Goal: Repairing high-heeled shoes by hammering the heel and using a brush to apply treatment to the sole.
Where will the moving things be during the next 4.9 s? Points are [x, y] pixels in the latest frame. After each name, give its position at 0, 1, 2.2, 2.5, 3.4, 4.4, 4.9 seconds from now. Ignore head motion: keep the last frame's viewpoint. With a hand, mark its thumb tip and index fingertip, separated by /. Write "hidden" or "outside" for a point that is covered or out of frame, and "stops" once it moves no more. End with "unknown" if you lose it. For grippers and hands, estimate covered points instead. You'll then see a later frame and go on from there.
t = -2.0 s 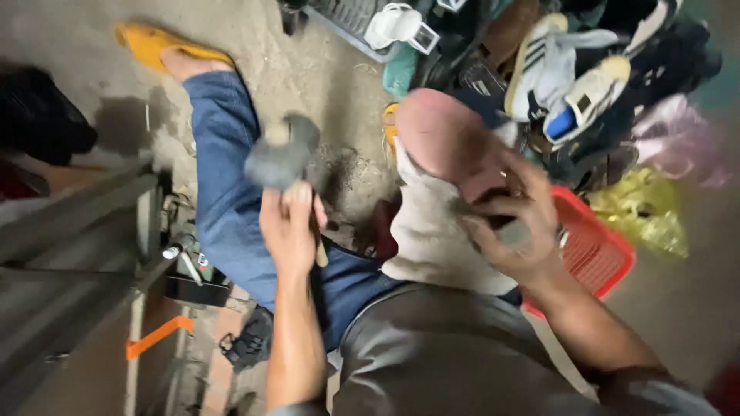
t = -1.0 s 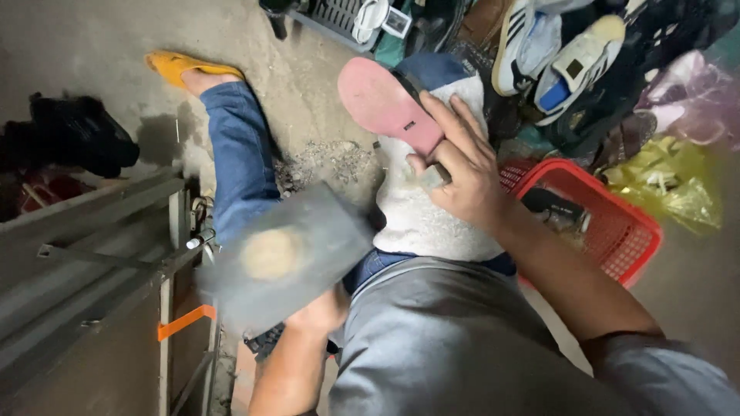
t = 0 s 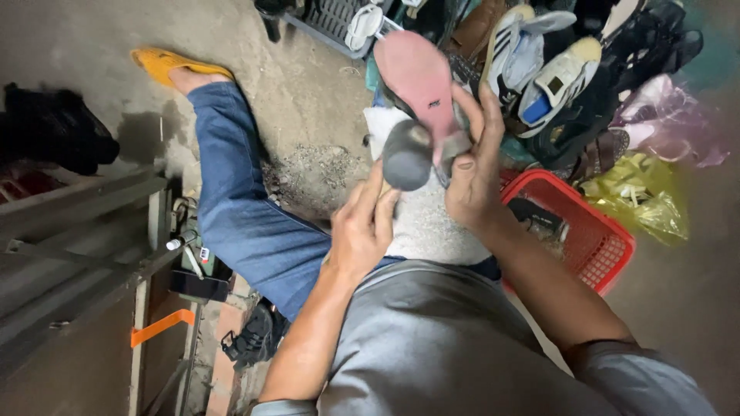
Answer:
rubber mallet with wooden handle: [399, 164] [355, 164] [335, 135] [325, 125] [348, 128] [390, 133] [382, 121]
black high-heeled sandal with pink sole: [428, 98] [432, 114] [441, 137] [438, 134] [428, 135] [439, 135] [435, 139]
left hand: [394, 191]/[386, 163] [350, 196]/[357, 212] [324, 162]/[335, 174] [321, 155]/[331, 148] [339, 180]/[333, 204] [374, 168]/[363, 128] [362, 163]/[365, 118]
right hand: [468, 162]/[484, 88] [439, 156]/[456, 110] [460, 158]/[461, 121] [461, 154]/[458, 113] [464, 159]/[451, 89] [449, 152]/[454, 106] [451, 154]/[454, 117]

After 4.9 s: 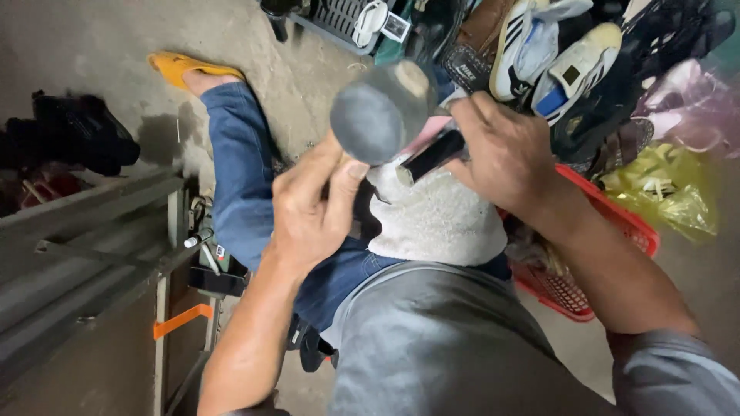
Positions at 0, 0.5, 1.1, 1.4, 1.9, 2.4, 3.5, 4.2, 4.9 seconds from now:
rubber mallet with wooden handle: [376, 121] [380, 106] [356, 104] [360, 137] [277, 112] [330, 126] [317, 129] [322, 133] [322, 133]
black high-heeled sandal with pink sole: [437, 139] [441, 133] [440, 126] [447, 147] [458, 121] [462, 119] [476, 117] [433, 141] [426, 117]
left hand: [355, 164]/[358, 118] [367, 158]/[365, 127] [348, 149]/[339, 112] [355, 175]/[348, 159] [291, 153]/[310, 173] [340, 160]/[342, 142] [337, 163]/[319, 138] [202, 229]/[200, 218] [296, 257]/[278, 264]
right hand: [454, 154]/[457, 116] [451, 143]/[456, 107] [462, 141]/[467, 95] [489, 160]/[484, 116] [478, 154]/[507, 119] [486, 147]/[504, 118] [519, 159]/[469, 166] [441, 144]/[428, 118] [448, 160]/[459, 122]

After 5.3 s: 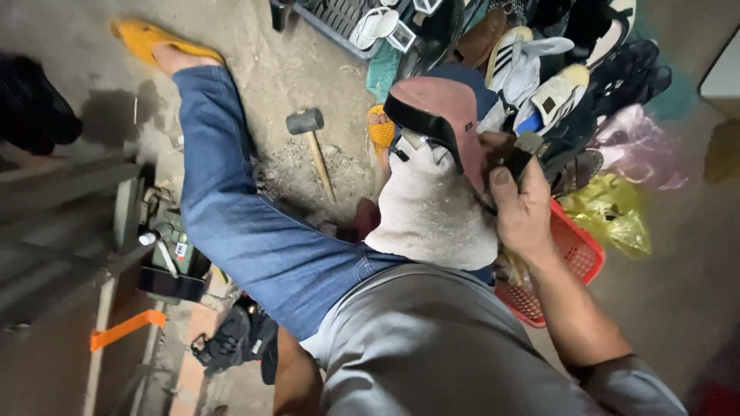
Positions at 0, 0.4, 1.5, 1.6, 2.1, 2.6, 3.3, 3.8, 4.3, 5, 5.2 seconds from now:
black high-heeled sandal with pink sole: [460, 129] [465, 132] [471, 134] [463, 140] [465, 138] [465, 135] [459, 120] [445, 112] [465, 114] [470, 120] [473, 120]
yellow oval shoe brush: hidden [200, 298] [438, 174] [397, 144] [387, 142] [380, 138] [469, 186] [451, 175] [439, 223] [413, 174] [419, 177]
left hand: [267, 294]/[245, 298] [224, 316]/[200, 314] [433, 206]/[429, 173] [400, 187]/[390, 153] [393, 186]/[374, 148] [388, 180]/[368, 141] [450, 228]/[455, 187] [441, 218]/[433, 176] [430, 256]/[425, 227] [408, 207]/[405, 173] [413, 208]/[410, 176]
right hand: [501, 166]/[491, 136] [529, 151]/[484, 137] [462, 205]/[473, 146] [462, 204]/[476, 142] [469, 204]/[480, 144] [473, 203]/[480, 143] [524, 146]/[476, 139] [495, 145]/[457, 144] [512, 143]/[479, 149] [458, 209]/[488, 126] [466, 210]/[489, 131]

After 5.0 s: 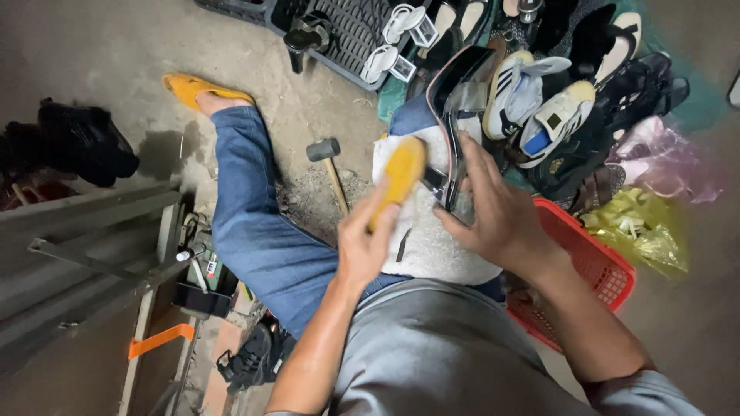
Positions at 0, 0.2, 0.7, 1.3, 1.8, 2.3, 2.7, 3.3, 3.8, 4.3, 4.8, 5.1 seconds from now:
black high-heeled sandal with pink sole: [449, 129] [451, 129] [450, 124] [441, 122] [451, 143] [452, 147] [470, 159] [475, 152] [464, 152] [451, 158] [477, 178] [476, 178]
yellow oval shoe brush: [399, 179] [404, 181] [400, 178] [432, 163] [431, 176] [428, 172] [395, 166] [393, 171] [381, 155] [438, 196] [375, 172] [400, 154]
left hand: [396, 209]/[391, 178] [399, 210]/[396, 180] [397, 208]/[386, 177] [414, 197]/[412, 163] [408, 211]/[414, 180] [409, 209]/[414, 176] [384, 206]/[379, 169] [388, 205]/[378, 166] [389, 200]/[374, 165] [424, 229]/[418, 198] [376, 212]/[366, 179] [381, 188]/[376, 152]
right hand: [443, 212]/[463, 134] [451, 213]/[464, 138] [448, 200]/[468, 137] [459, 195]/[465, 164] [493, 207]/[482, 173] [498, 196]/[480, 163] [512, 174]/[539, 138] [504, 167]/[515, 142] [493, 173]/[510, 148] [480, 196]/[510, 159] [503, 199]/[531, 155] [494, 207]/[531, 161]

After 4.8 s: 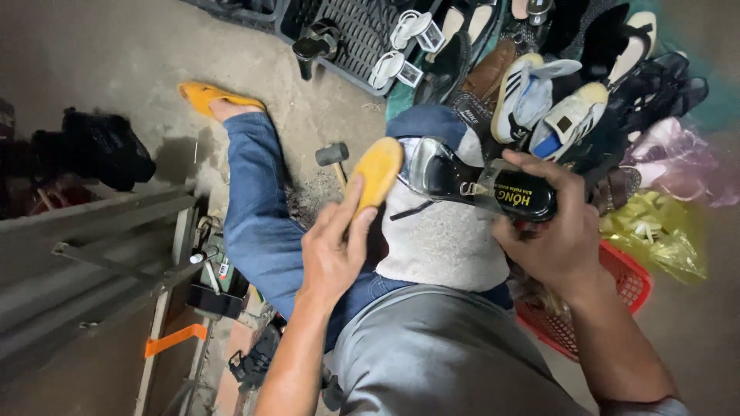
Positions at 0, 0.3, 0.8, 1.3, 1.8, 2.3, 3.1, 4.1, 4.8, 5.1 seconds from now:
black high-heeled sandal with pink sole: [476, 184] [476, 184] [507, 165] [524, 155] [504, 184] [504, 185] [489, 163] [478, 181] [479, 168] [480, 165]
yellow oval shoe brush: [373, 178] [398, 159] [410, 180] [387, 155] [399, 170] [397, 188] [333, 160] [436, 205] [392, 166] [389, 160]
left hand: [374, 218]/[365, 184] [380, 194]/[374, 158] [403, 213]/[388, 181] [375, 195]/[377, 164] [374, 201]/[387, 175] [371, 212]/[384, 188] [320, 200]/[317, 164] [415, 230]/[416, 193] [384, 199]/[378, 166] [378, 190]/[374, 165]

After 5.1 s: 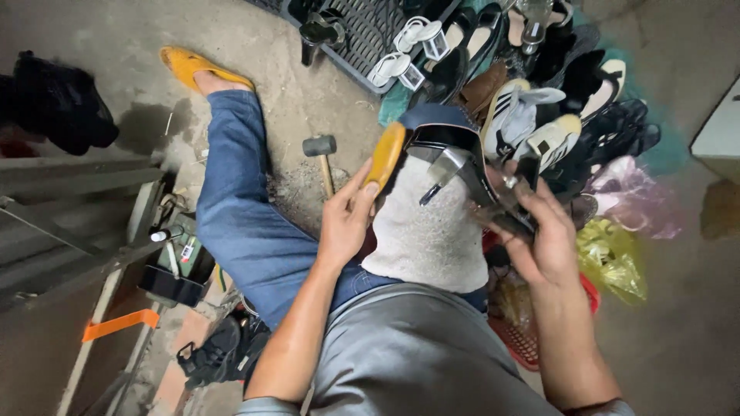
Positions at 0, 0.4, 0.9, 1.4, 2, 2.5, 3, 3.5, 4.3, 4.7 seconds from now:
black high-heeled sandal with pink sole: [472, 173] [486, 197] [483, 189] [476, 181] [470, 192] [462, 189] [440, 218] [442, 219] [430, 199] [423, 187]
yellow oval shoe brush: [385, 159] [403, 168] [411, 148] [400, 141] [434, 163] [425, 199] [399, 192] [418, 221] [398, 219] [363, 212]
left hand: [371, 187]/[369, 163] [399, 200]/[388, 162] [405, 184]/[395, 145] [394, 179]/[385, 141] [424, 199]/[421, 163] [410, 233]/[406, 197] [386, 230]/[381, 196] [406, 254]/[403, 217] [394, 247]/[387, 205] [357, 246]/[349, 212]
right hand: [522, 192]/[513, 163] [559, 186]/[501, 177] [525, 255]/[551, 162] [505, 211]/[531, 154] [478, 214]/[513, 156] [480, 225]/[514, 168] [443, 243]/[463, 199] [453, 243]/[488, 204] [433, 238]/[462, 182] [426, 222]/[456, 166]

